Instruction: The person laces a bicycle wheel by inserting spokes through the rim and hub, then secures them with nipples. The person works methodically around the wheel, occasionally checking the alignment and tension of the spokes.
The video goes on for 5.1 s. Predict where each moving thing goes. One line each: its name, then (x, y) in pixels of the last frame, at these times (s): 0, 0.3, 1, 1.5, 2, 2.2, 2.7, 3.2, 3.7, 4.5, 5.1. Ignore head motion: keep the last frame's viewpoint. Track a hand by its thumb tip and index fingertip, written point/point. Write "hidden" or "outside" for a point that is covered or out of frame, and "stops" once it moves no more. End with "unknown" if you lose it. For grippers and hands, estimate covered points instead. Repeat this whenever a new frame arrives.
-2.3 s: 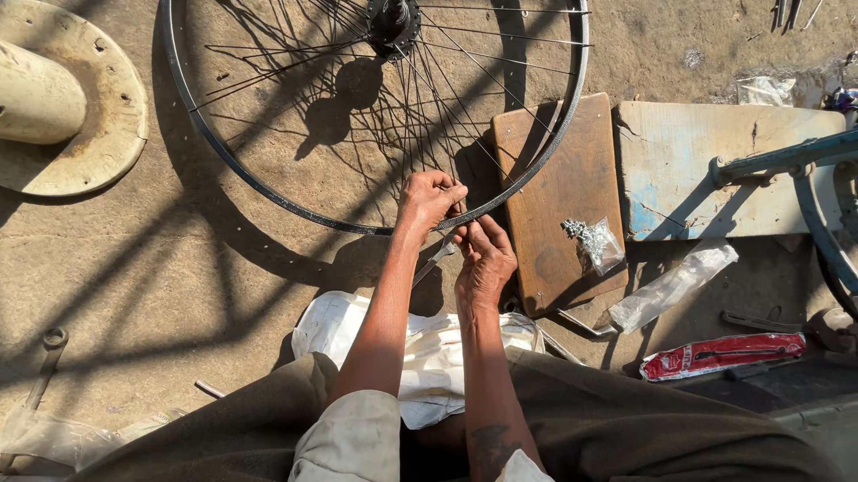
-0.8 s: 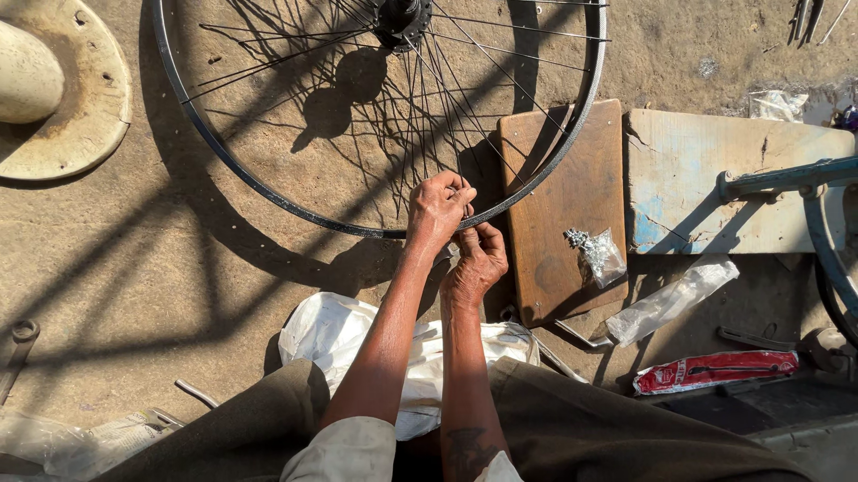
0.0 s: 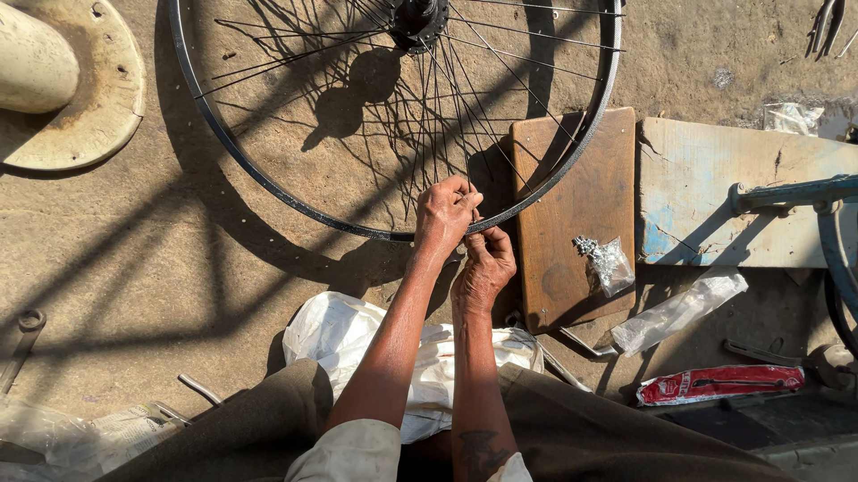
black spoked bicycle wheel: (402, 40) (404, 38) (404, 40) (402, 40) (400, 38) (400, 41) (397, 42) (391, 28) stops
left hand: (478, 195)/(475, 199) (478, 196)/(476, 198) (478, 195)/(477, 199) (477, 195)/(475, 197) (474, 195)/(472, 198) (475, 195)/(471, 198) (467, 194)/(464, 198) (454, 210)/(451, 204) (450, 206)/(442, 206) (444, 201)/(443, 195) (462, 203)/(444, 204)
right hand: (475, 229)/(480, 226) (476, 227)/(482, 225) (475, 228)/(481, 225) (474, 226)/(480, 223) (471, 226)/(476, 226) (470, 227)/(475, 226) (466, 223)/(471, 220) (448, 219)/(456, 219) stops

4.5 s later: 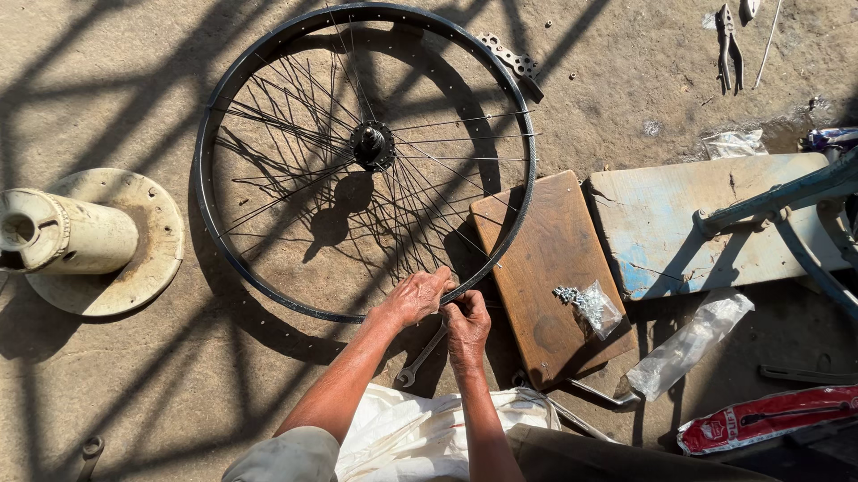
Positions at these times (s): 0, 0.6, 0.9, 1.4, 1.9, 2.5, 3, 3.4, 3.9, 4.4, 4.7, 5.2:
black spoked bicycle wheel: (369, 155) (369, 155) (370, 152) (374, 157) (382, 152) (391, 156) (388, 145) (388, 148) (388, 146) (388, 147) (388, 149) (376, 154)
left hand: (444, 283)/(443, 279) (458, 282)/(443, 286) (450, 277)/(448, 282) (444, 254)/(437, 248) (471, 239)/(467, 243) (495, 242)/(490, 249) (493, 248)/(488, 251) (492, 249)/(487, 251) (490, 250)/(485, 253) (488, 254)/(484, 255) (484, 258)/(480, 259) (416, 140)/(371, 103)
right hand: (447, 300)/(450, 300) (450, 298)/(454, 297) (450, 288)/(452, 289) (444, 274)/(446, 276) (472, 264)/(474, 264) (505, 264)/(499, 259) (499, 274)/(496, 268) (501, 275)/(497, 271) (500, 271)/(492, 267) (497, 278)/(492, 272) (518, 254)/(502, 262) (482, 268)/(505, 250)

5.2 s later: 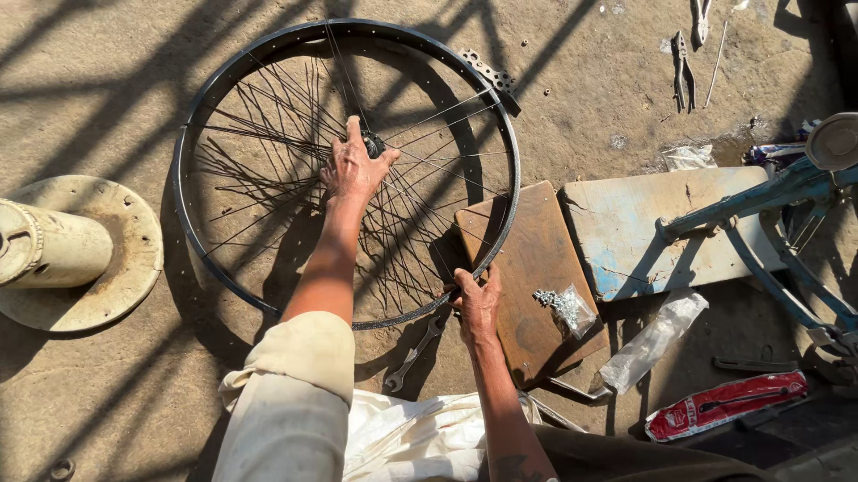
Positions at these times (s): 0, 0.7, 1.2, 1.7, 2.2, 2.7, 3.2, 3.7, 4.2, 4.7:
black spoked bicycle wheel: (354, 161) (351, 172) (350, 175) (347, 179) (364, 169) (358, 170) (347, 171) (338, 170) stops
left hand: (393, 147)/(349, 110) (371, 148)/(351, 149) (379, 152)/(353, 157) (369, 153)/(339, 157) (380, 153)/(344, 151) (409, 226)/(403, 228) (404, 208)/(408, 209) (365, 202)/(406, 206) (393, 194)/(405, 206) (390, 197)/(407, 210)
right hand: (459, 273)/(480, 255) (487, 255)/(511, 252) (481, 270)/(491, 271) (496, 188)/(509, 184) (504, 212)/(517, 213) (523, 222)/(525, 218) (594, 293)/(594, 285) (577, 352)/(577, 345) stops

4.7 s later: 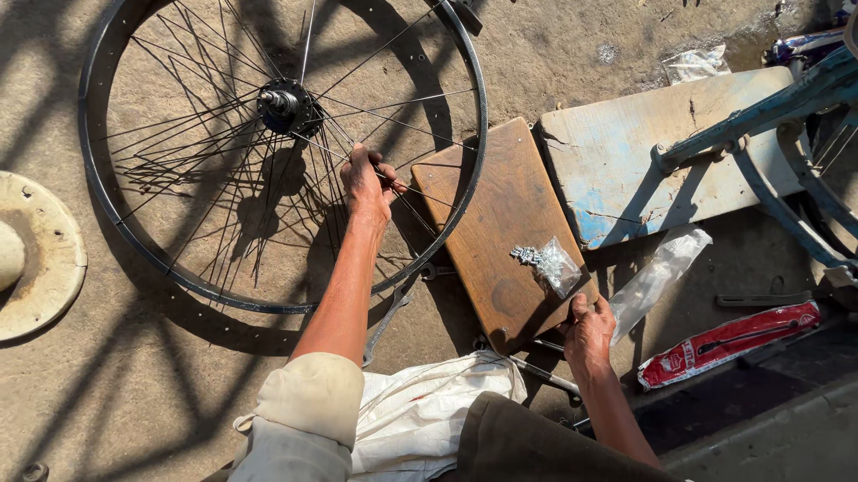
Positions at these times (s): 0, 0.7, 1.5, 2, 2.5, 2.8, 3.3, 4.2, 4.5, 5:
brown wooden board: (503, 233) (530, 264) (536, 302) (525, 295) (538, 305) (543, 308) (526, 284) (522, 287) (518, 276) (515, 271)
left hand: (357, 145)/(378, 157) (353, 144)/(375, 158) (340, 146)/(359, 159) (348, 145)/(366, 157) (352, 147)/(370, 160) (353, 146)/(371, 159) (352, 147)/(371, 161) (347, 148)/(368, 162) (346, 148)/(364, 161) (349, 151)/(354, 163)
right hand: (581, 292)/(582, 285) (612, 321)/(613, 310) (625, 339)/(628, 328) (610, 347)/(603, 345) (623, 373)/(621, 368) (634, 358)/(631, 358) (618, 324)/(613, 326) (614, 329)/(608, 316) (606, 327)/(595, 315) (604, 316)/(592, 316)

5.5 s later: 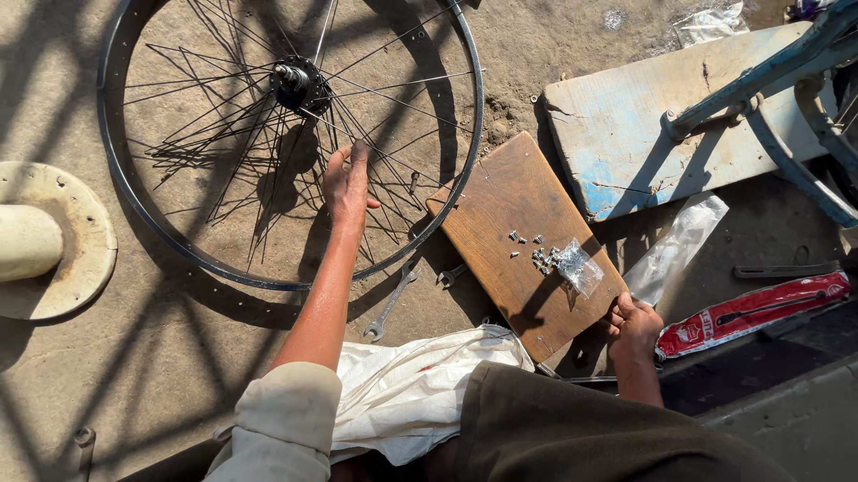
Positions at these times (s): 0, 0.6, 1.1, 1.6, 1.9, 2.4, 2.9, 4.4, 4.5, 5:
black spoked bicycle wheel: (295, 96) (281, 84) stops
brown wooden board: (528, 246) (505, 252) stops
left hand: (361, 143)/(350, 149) outside (60, 199)/(43, 174) (59, 364)/(68, 328) (49, 243)/(50, 205) (344, 217)/(341, 199) (360, 243)/(348, 230) (323, 194)/(314, 178) (326, 194)/(316, 180) (328, 199)/(318, 187)
right hand: (625, 293)/(622, 299) (822, 160)/(823, 150) (488, 53)/(481, 35) (466, 39)/(463, 25) outside unknown

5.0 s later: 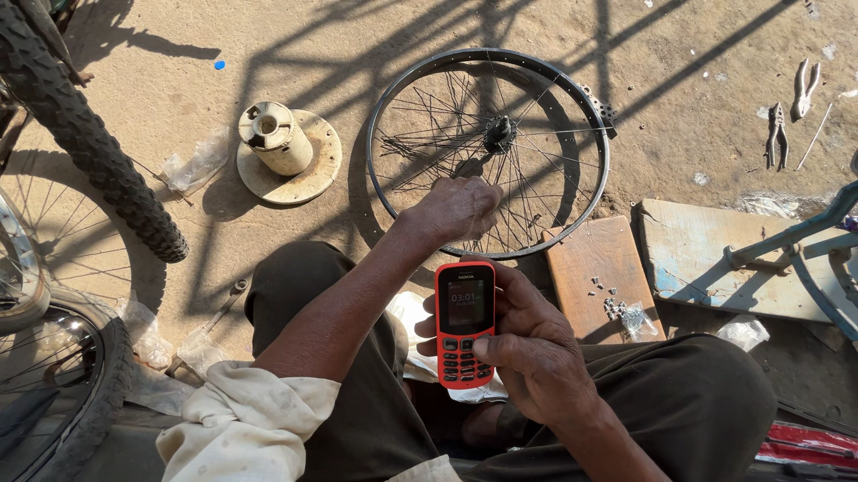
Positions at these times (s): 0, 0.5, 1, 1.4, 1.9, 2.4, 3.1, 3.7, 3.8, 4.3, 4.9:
black spoked bicycle wheel: (493, 143) (493, 143) (493, 143) (493, 143) (493, 143) (493, 143) (493, 143) (497, 162) (496, 162) (494, 163) (488, 174)
left hand: (490, 218)/(483, 210) (484, 229)/(482, 219) (482, 235)/(478, 225) (487, 237)/(481, 224) (489, 239)/(479, 227) (474, 235)/(465, 218) (502, 116)/(477, 96) (521, 165)/(500, 132) (518, 163)/(500, 129) (516, 161)/(499, 159) (515, 160)/(494, 157)
right hand: (486, 350)/(464, 269) (435, 437)/(418, 376) (489, 390)/(484, 357) (476, 384)/(470, 354) (480, 449)/(457, 418) (430, 439)/(427, 417) (531, 304)/(530, 301) (552, 284)/(576, 295) (549, 283)/(576, 294) (565, 285)/(580, 283) (592, 262)/(604, 264)

